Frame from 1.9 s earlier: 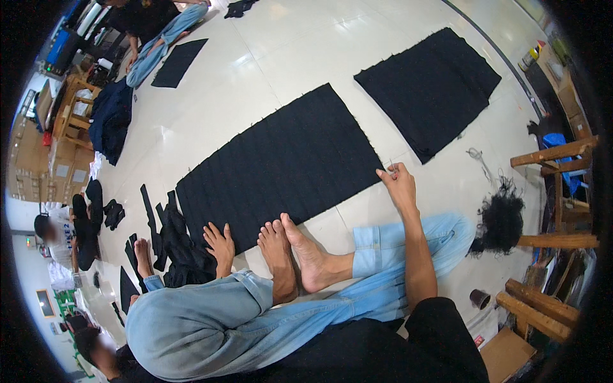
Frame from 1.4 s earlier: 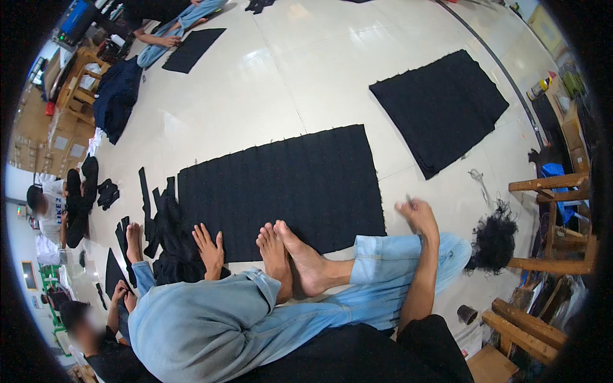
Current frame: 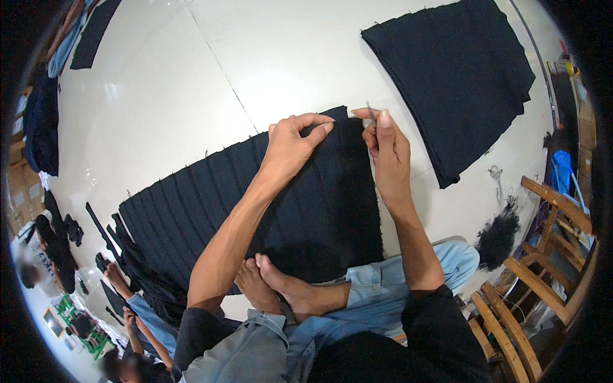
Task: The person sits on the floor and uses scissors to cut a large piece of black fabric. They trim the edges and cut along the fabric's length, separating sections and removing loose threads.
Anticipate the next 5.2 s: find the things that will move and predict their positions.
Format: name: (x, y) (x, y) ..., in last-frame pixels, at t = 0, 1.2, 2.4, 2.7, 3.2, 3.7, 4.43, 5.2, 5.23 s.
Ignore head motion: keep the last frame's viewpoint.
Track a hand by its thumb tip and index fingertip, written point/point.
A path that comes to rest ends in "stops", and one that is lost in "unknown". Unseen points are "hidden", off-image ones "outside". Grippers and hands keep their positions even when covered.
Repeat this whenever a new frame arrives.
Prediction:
red-handled thread snips: (373, 118) (351, 144) (339, 144) (337, 143) (337, 141) (337, 141) (348, 136) (313, 151) (311, 151)
long black pleated fabric panel: (273, 206) (285, 204) (275, 208) (277, 207) (278, 210) (282, 212) (282, 213) (257, 213) (258, 213)
left hand: (327, 128)/(328, 126) (332, 129)/(331, 127) (313, 132)/(304, 125) (311, 128)/(303, 116) (315, 133)/(313, 123) (317, 127)/(315, 122) (322, 128)/(315, 121) (284, 136)/(284, 133) (284, 136)/(284, 133)
right hand: (374, 117)/(358, 121) (353, 124)/(338, 147) (334, 126)/(323, 150) (332, 125)/(321, 149) (333, 122)/(320, 145) (334, 122)/(323, 145) (347, 115)/(334, 135) (307, 132)/(297, 156) (306, 131)/(296, 156)

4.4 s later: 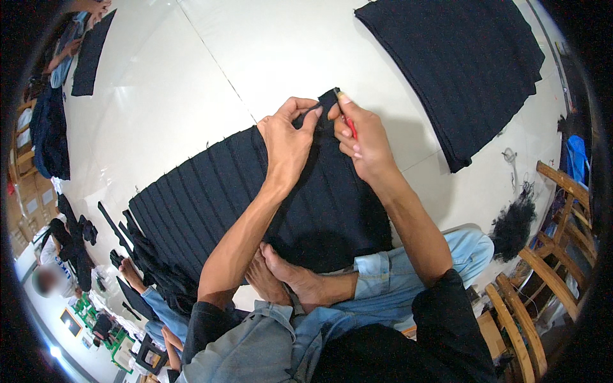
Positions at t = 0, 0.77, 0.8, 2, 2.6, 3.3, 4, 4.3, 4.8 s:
red-handled thread snips: (348, 117) (311, 136) (309, 136) (348, 128) (340, 130) (313, 135) (312, 122) (300, 153) (283, 145)
long black pleated fabric panel: (284, 201) (259, 202) (259, 203) (260, 204) (262, 202) (261, 201) (257, 200) (252, 203) (249, 204)
left hand: (320, 111)/(313, 105) (281, 122)/(282, 119) (281, 121)/(283, 119) (295, 120)/(286, 103) (294, 122)/(291, 120) (285, 120)/(289, 113) (285, 120)/(284, 115) (265, 138)/(262, 132) (261, 133)/(264, 129)
right hand: (344, 96)/(332, 117) (303, 115)/(296, 142) (302, 115)/(294, 141) (348, 107)/(326, 123) (340, 108)/(321, 124) (308, 114)/(297, 140) (308, 100)/(297, 122) (299, 131)/(284, 153) (279, 125)/(265, 148)

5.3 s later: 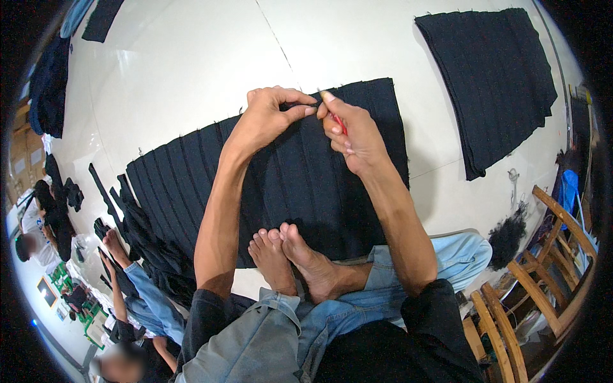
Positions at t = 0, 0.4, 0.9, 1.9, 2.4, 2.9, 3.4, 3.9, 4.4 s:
red-handled thread snips: (334, 115) (334, 113) (323, 122) (318, 118) (345, 123) (299, 134) (298, 127) (297, 127) (300, 122)
long black pleated fabric panel: (278, 181) (277, 186) (274, 185) (274, 182) (267, 185) (257, 184) stops
left hand: (311, 112)/(309, 106) (308, 121)/(304, 112) (302, 109)/(297, 100) (297, 110)/(297, 104) (299, 136)/(290, 115) (278, 111)/(280, 112) (277, 107)/(281, 108) (276, 108)/(280, 107) (282, 114)/(286, 108)
right hand: (332, 94)/(320, 115) (332, 91)/(312, 112) (321, 102)/(309, 124) (312, 98)/(305, 121) (346, 104)/(324, 123) (299, 112)/(282, 135) (301, 107)/(282, 127) (300, 108)/(280, 128) (302, 99)/(291, 119)

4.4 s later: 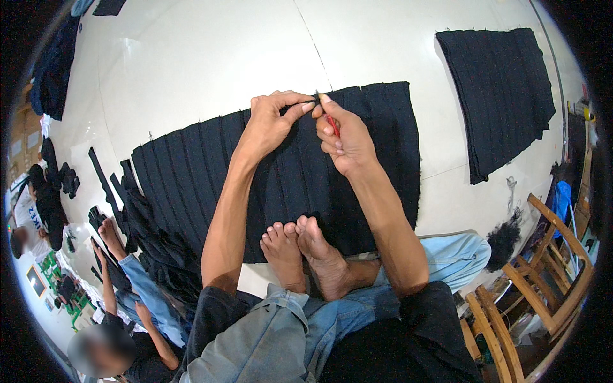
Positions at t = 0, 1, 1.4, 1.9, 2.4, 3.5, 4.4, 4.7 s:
red-handled thread snips: (329, 118) (321, 124) (318, 122) (315, 121) (334, 108) (292, 131) (289, 124) (290, 123)
long black pleated fabric panel: (283, 173) (279, 175) (281, 174) (281, 174) (279, 174) (264, 179) stops
left hand: (311, 109)/(313, 104) (297, 106)/(295, 102) (295, 104)/(294, 102) (296, 105)/(295, 104) (288, 103)/(289, 96) (271, 114)/(266, 102) (269, 114)/(262, 105) (270, 115)/(264, 108)
right hand: (333, 96)/(321, 114) (319, 104)/(305, 127) (314, 101)/(301, 124) (310, 99)/(302, 120) (337, 88)/(317, 101) (290, 111)/(278, 133) (283, 104)/(277, 127) (285, 105)/(280, 126)

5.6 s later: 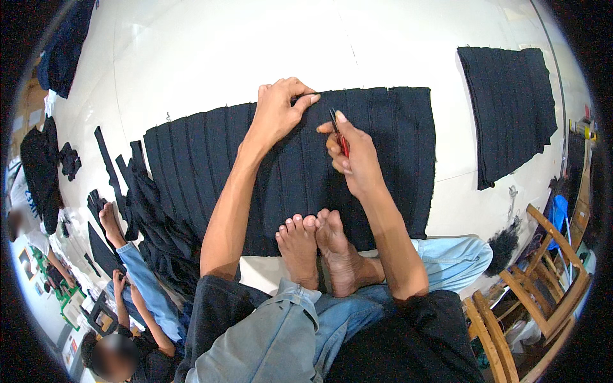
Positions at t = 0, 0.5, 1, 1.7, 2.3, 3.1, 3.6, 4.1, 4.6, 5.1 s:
red-handled thread snips: (339, 134) (333, 117) (334, 110) (415, 144) (385, 140) (370, 128) (363, 127) (363, 121) (370, 120) (356, 125)
long black pleated fabric panel: (292, 168) (295, 167) (293, 166) (299, 170) (337, 176) (339, 171) (340, 169) (338, 169) (336, 173) (333, 173)
left hand: (314, 98)/(310, 97) (312, 95)/(310, 97) (315, 96)/(314, 96) (274, 108)/(255, 84) (362, 113)/(339, 97) (344, 108)/(346, 100) (344, 103)/(342, 100) (344, 107)/(343, 103) (347, 119)/(344, 108) (334, 109)/(328, 103)
right hand: (340, 115)/(321, 133) (334, 99)/(315, 117) (335, 91)/(321, 105) (409, 139)/(420, 130) (393, 144)/(381, 150) (376, 110)/(354, 127) (366, 110)/(347, 127) (363, 102)/(351, 121) (370, 99)/(354, 118) (356, 105)/(342, 128)

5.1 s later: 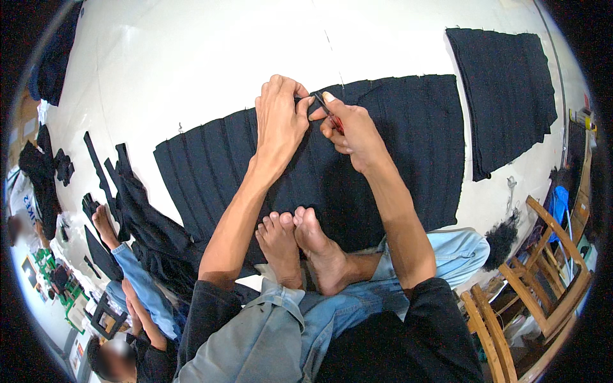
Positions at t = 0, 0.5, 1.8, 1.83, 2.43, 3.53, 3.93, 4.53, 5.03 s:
left hand: (308, 100)/(301, 94) (305, 99)/(301, 94) (298, 95)/(290, 103) (298, 95)/(290, 103) (302, 95)/(288, 101) (298, 92)/(291, 101) stops

